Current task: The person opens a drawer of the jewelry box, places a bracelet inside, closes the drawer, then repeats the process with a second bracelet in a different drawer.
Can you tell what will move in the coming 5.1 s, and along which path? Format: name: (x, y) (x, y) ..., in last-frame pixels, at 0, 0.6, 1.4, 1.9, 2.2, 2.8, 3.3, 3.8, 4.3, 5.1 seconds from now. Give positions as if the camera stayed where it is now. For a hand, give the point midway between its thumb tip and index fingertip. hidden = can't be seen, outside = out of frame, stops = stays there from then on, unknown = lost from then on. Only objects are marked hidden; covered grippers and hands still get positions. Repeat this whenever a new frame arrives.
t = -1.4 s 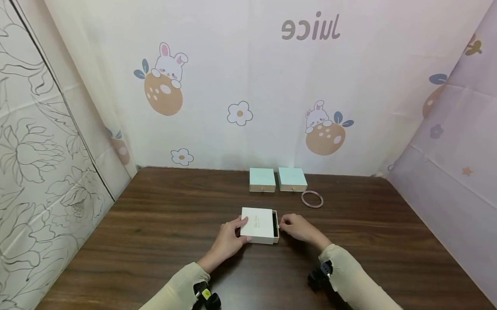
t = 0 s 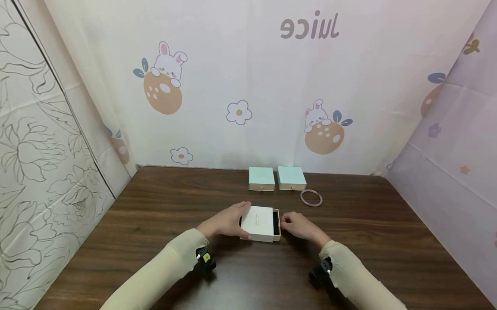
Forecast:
right hand: (291, 227) (291, 226) (294, 226) (296, 226) (297, 226) (301, 226) (303, 226) (305, 226) stops

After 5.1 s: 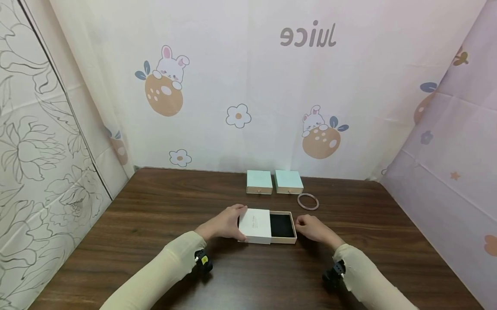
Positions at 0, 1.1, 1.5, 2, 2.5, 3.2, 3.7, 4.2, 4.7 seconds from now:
right hand: (305, 229) (306, 229) (307, 230) (308, 230) (309, 228) (320, 213) (328, 203) (330, 199) (325, 203)

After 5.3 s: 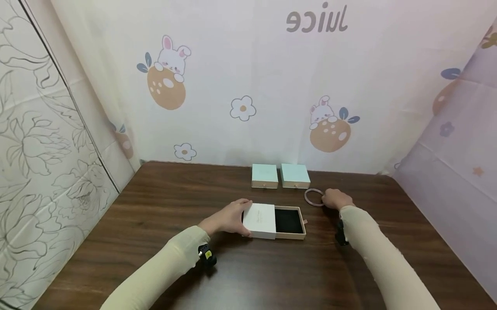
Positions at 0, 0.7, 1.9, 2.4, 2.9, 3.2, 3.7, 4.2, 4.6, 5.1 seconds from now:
pale pink bangle bracelet: (315, 197) (316, 199) (311, 201) (306, 209) (297, 218) (293, 222) (290, 223) (290, 224) (289, 223) (284, 224)
right hand: (336, 203) (336, 205) (330, 204) (324, 210) (314, 216) (310, 219) stops

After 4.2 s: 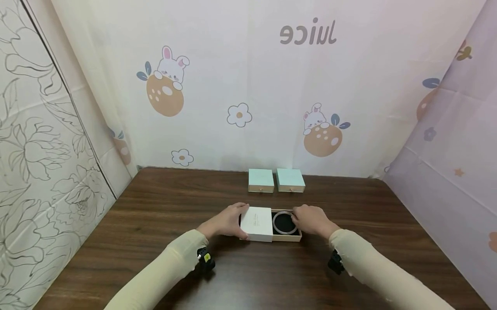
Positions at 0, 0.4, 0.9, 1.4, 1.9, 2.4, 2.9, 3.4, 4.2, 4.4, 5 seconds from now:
right hand: (303, 220) (303, 221) (304, 219) (309, 226) (305, 228) (305, 229) (301, 228) (299, 228) (295, 229) stops

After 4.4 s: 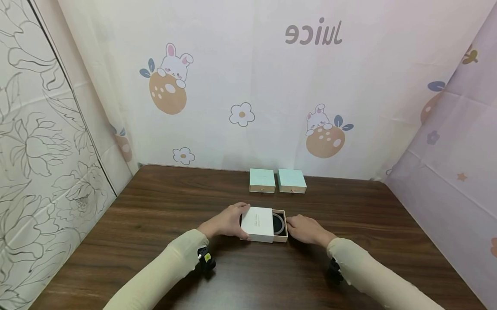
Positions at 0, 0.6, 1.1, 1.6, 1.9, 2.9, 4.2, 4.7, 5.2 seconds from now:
left hand: (258, 221) (258, 222) (258, 222) (258, 222) (258, 221) (259, 221) (248, 228) (256, 236) (257, 232)
right hand: (295, 230) (293, 230) (291, 230) (288, 229) (285, 229) (278, 225) (282, 215) (277, 213) (277, 213)

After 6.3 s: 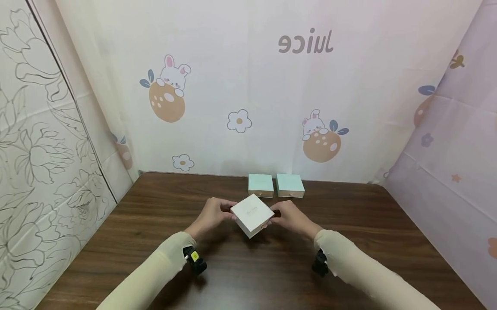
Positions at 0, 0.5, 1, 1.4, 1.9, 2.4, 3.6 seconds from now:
white jewelry box with sliding drawer: (252, 215) (247, 211) (234, 203) (232, 192) (229, 182) stops
left hand: (244, 213) (239, 204) (227, 196) (226, 185) (224, 174) (224, 170) (226, 174)
right hand: (274, 221) (267, 223) (254, 215) (249, 203) (246, 193) (245, 189) (246, 193)

